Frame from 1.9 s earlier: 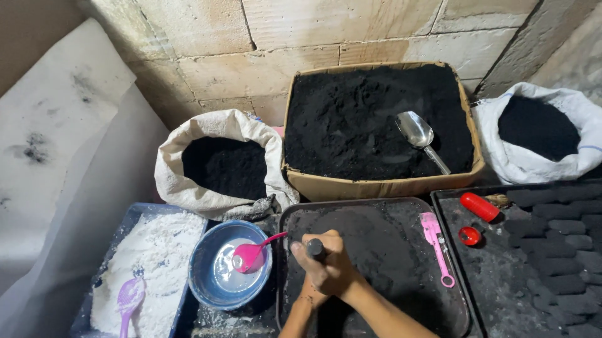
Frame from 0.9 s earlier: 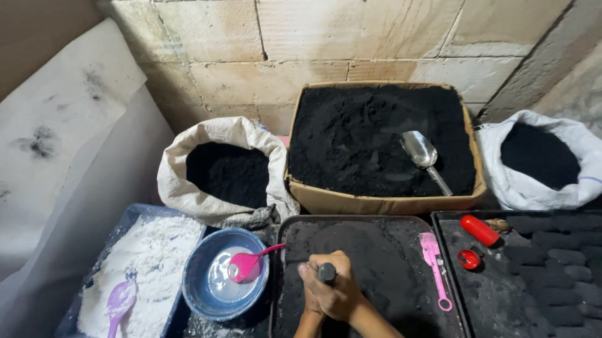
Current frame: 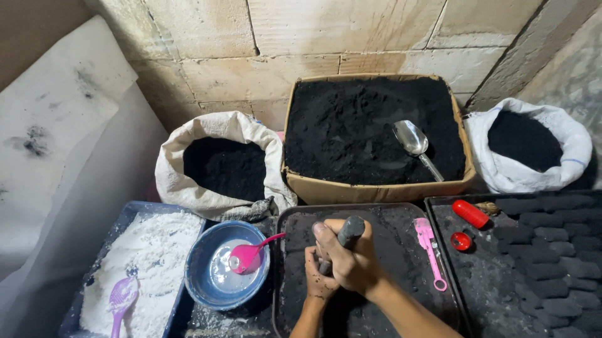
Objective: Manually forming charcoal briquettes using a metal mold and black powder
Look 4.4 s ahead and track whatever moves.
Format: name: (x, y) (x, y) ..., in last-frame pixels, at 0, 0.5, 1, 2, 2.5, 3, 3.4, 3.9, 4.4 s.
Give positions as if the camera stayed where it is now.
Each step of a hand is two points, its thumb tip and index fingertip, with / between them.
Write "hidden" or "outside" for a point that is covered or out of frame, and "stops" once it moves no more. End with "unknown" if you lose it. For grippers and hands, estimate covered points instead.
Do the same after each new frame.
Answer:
dark tamping rod: (342, 242) (326, 249) (338, 245) (329, 271) (348, 253) (345, 244) (356, 246) (325, 266) (338, 248)
left hand: (341, 269)/(322, 256) (328, 243)/(319, 244) (333, 258)/(328, 255) (357, 237)/(351, 237) unknown
right hand: (316, 226)/(339, 257) (301, 243)/(328, 264) (315, 234)/(340, 253) (303, 254)/(332, 274) (320, 242)/(345, 265) (322, 234)/(348, 251) (334, 230)/(348, 261) (302, 253)/(333, 266) (313, 241)/(335, 262)

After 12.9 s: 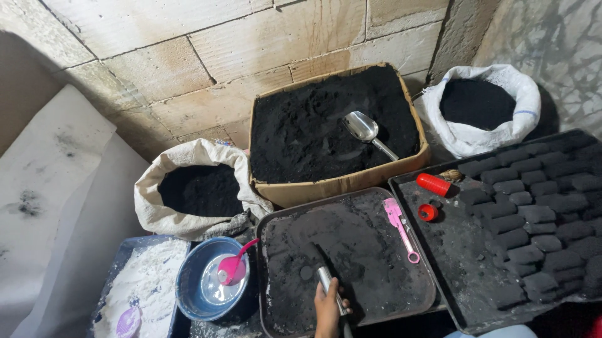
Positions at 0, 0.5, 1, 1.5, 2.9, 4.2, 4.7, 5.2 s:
dark tamping rod: hidden hidden (388, 285) (395, 245) (390, 245) stops
silver metal tube mold: (327, 284) (311, 286) (281, 274) (274, 279) stops
clump of black charcoal mixture: (320, 255) (320, 255) (320, 255) (320, 255) (301, 270) (313, 256) (327, 244) (313, 258)
left hand: (335, 280)/(334, 281) (314, 274)/(315, 279) (290, 273)/(270, 262) (310, 270)/(295, 252) (296, 283)/(291, 263) (306, 261)/(306, 248) (326, 246)/(320, 230) (305, 260)/(305, 246)

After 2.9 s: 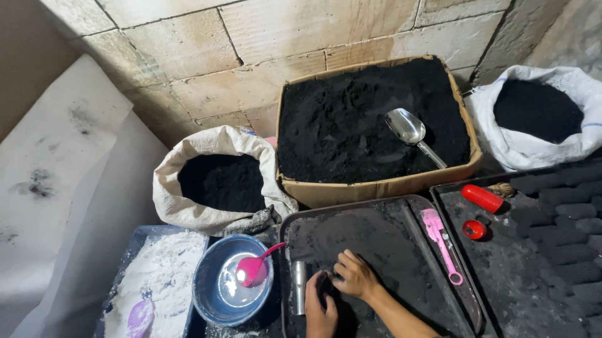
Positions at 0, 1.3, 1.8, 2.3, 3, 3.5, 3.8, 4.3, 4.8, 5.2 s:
clump of black charcoal mixture: (330, 280) (345, 267) (361, 255) (345, 269) (378, 272) (338, 279) (338, 275) (337, 284) (361, 269) (353, 266)
left hand: (325, 295)/(321, 272) (341, 275)/(339, 257) (366, 261)/(356, 240) (341, 274)/(339, 255) (376, 285)/(376, 272) (326, 285)/(323, 272) (325, 276)/(325, 266) (318, 278)/(322, 272) (337, 262)/(354, 251) (339, 254)/(357, 254)
right hand: (329, 270)/(340, 273) (346, 280)/(346, 283) (354, 289)/(364, 251) (352, 299)/(344, 271) (382, 274)/(380, 258) (335, 296)/(335, 260) (344, 283)/(351, 282) (357, 289)/(356, 296) (364, 245)/(366, 265) (364, 250)/(364, 265)

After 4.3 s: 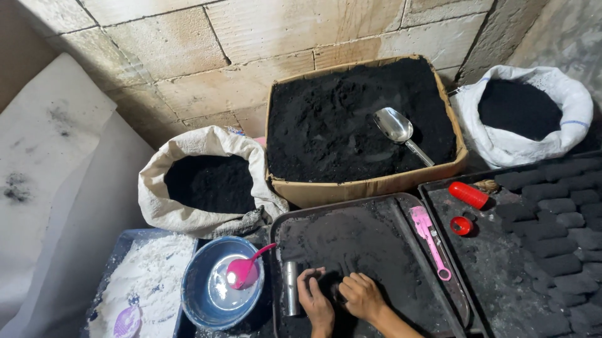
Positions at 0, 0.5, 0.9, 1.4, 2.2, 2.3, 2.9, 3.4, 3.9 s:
clump of black charcoal mixture: (329, 284) (353, 268) (345, 265) (348, 266) (354, 266) (354, 266) (362, 262) stops
left hand: (310, 279)/(314, 272) (329, 262)/(346, 251) (331, 254)/(349, 254) (350, 252)/(358, 246) (362, 254)/(358, 275) (363, 254)/(356, 276) (350, 262)/(355, 245) (329, 264)/(339, 250) (325, 266)/(336, 254)
right hand: (349, 289)/(349, 295) (356, 245)/(358, 264) (356, 250)/(356, 264) (360, 250)/(356, 259) (364, 253)/(356, 255) (365, 254)/(355, 255) (373, 250)/(360, 246) (376, 243)/(367, 254) (372, 245)/(361, 253)

